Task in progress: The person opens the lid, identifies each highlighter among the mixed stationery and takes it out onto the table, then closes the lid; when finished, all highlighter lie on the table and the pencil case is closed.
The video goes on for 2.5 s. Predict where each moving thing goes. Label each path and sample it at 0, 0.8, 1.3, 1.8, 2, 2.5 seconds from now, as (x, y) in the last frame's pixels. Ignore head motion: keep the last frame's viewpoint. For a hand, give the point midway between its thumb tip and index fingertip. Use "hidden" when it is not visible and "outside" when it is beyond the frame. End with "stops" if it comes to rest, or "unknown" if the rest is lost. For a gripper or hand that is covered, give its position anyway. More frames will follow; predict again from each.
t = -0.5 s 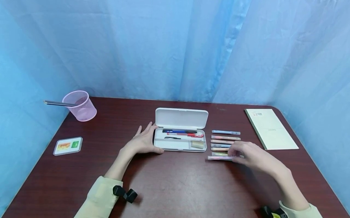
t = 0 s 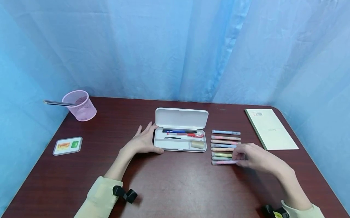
right hand: (236, 161) (237, 161) (238, 161) (237, 161) (232, 156) (215, 120)

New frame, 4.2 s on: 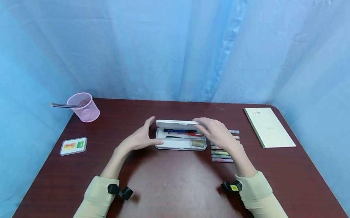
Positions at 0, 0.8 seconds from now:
left hand: (163, 127) (179, 136)
right hand: (197, 123) (186, 137)

